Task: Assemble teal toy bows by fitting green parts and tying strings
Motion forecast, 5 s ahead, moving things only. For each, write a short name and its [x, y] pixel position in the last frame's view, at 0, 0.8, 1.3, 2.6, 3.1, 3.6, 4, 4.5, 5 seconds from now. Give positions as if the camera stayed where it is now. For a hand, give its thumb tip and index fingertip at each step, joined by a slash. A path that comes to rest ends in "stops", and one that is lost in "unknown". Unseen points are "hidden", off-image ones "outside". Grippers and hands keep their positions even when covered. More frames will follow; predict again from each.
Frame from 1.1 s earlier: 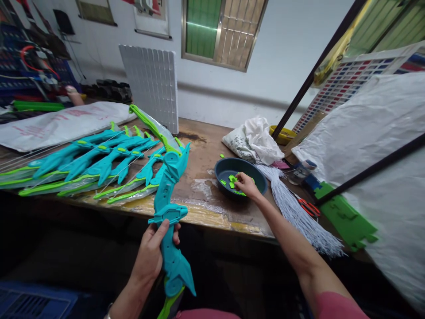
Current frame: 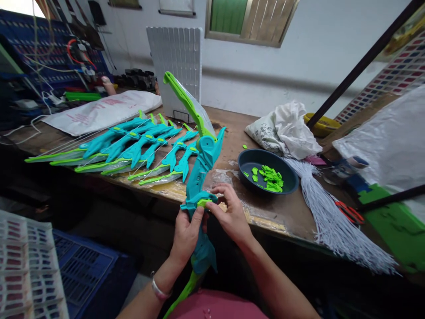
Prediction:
teal toy bow with green limbs: [198, 203] [170, 191] [131, 194] hidden [149, 214] [147, 206] [169, 212] [197, 228] [190, 214]
small green plastic cap: [203, 203] [165, 193] hidden hidden hidden [135, 209] [169, 219] [199, 236] [190, 219]
small green plastic cap: hidden hidden hidden [166, 212] [164, 206] [161, 200] hidden hidden hidden
left hand: [203, 205]/[204, 212] [164, 192]/[179, 201] [120, 203]/[145, 200] unknown
right hand: [208, 202]/[209, 196] [247, 168]/[250, 169] [240, 163]/[243, 167] [167, 215]/[164, 215] [164, 231]/[154, 228] [152, 227]/[161, 206] [171, 232]/[188, 222] [200, 250]/[213, 243] [313, 217]/[313, 217]

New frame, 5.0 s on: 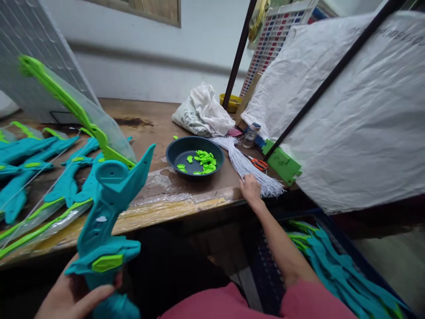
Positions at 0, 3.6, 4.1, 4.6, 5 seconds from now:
teal toy bow with green limbs: [105, 257] [157, 288] [156, 284] [158, 284] outside
small green plastic cap: [107, 263] hidden [158, 291] [159, 292] hidden
white bow string: [243, 180] hidden [188, 285] [191, 260] outside
right hand: [240, 180]/[240, 180] [204, 198]/[204, 196] [223, 198]/[224, 201] [176, 212]/[176, 211] outside

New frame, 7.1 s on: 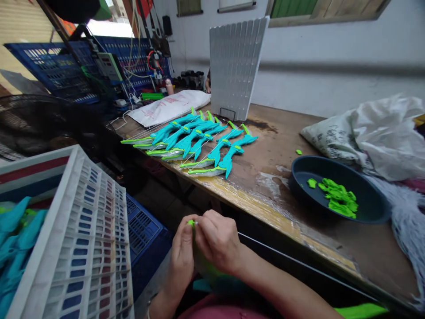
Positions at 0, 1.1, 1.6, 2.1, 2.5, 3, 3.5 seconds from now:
teal toy bow with green limbs: [232, 288] [251, 293] [253, 294] [252, 295] [254, 297] [250, 295] [250, 294]
white bow string: [272, 250] [299, 268] [299, 267] [300, 271] [302, 275] [295, 266] [298, 268]
left hand: [190, 225]/[195, 217] [198, 224]/[199, 229] [200, 217]/[201, 224] [201, 221]/[203, 226] stops
right hand: [197, 226]/[197, 236] [200, 224]/[205, 226] [208, 221]/[203, 228] [206, 220]/[204, 226] [206, 220]/[207, 223] [208, 224]/[203, 227] [205, 227]/[202, 222]

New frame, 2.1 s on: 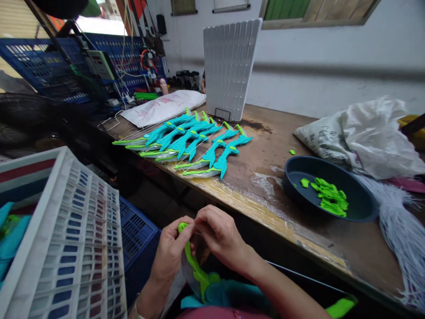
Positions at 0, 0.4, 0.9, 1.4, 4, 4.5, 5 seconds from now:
teal toy bow with green limbs: [247, 297] [249, 299] [245, 297] [245, 296] [170, 128] stops

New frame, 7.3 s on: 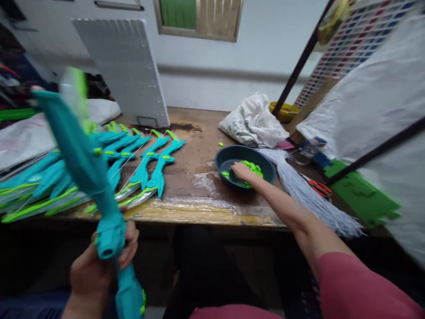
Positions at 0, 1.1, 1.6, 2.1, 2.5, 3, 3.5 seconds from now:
teal toy bow with green limbs: [111, 237] [120, 246] [121, 247] [117, 246] [127, 248] [142, 255] [169, 264]
small green plastic cap: hidden hidden hidden [104, 248] [122, 255] [140, 263] [169, 273]
small green plastic cap: hidden [131, 248] [132, 246] [129, 237] hidden hidden hidden
left hand: [104, 232]/[126, 216] [119, 239]/[135, 245] [123, 230]/[134, 249] [100, 242]/[121, 237] [121, 250]/[118, 228] [139, 258]/[135, 233] [171, 267]/[161, 246]
right hand: [226, 170]/[229, 167] [135, 261]/[135, 268] [128, 260]/[135, 256] [109, 277]/[128, 245] [130, 270]/[141, 235] [149, 279]/[175, 260] [175, 294]/[190, 275]

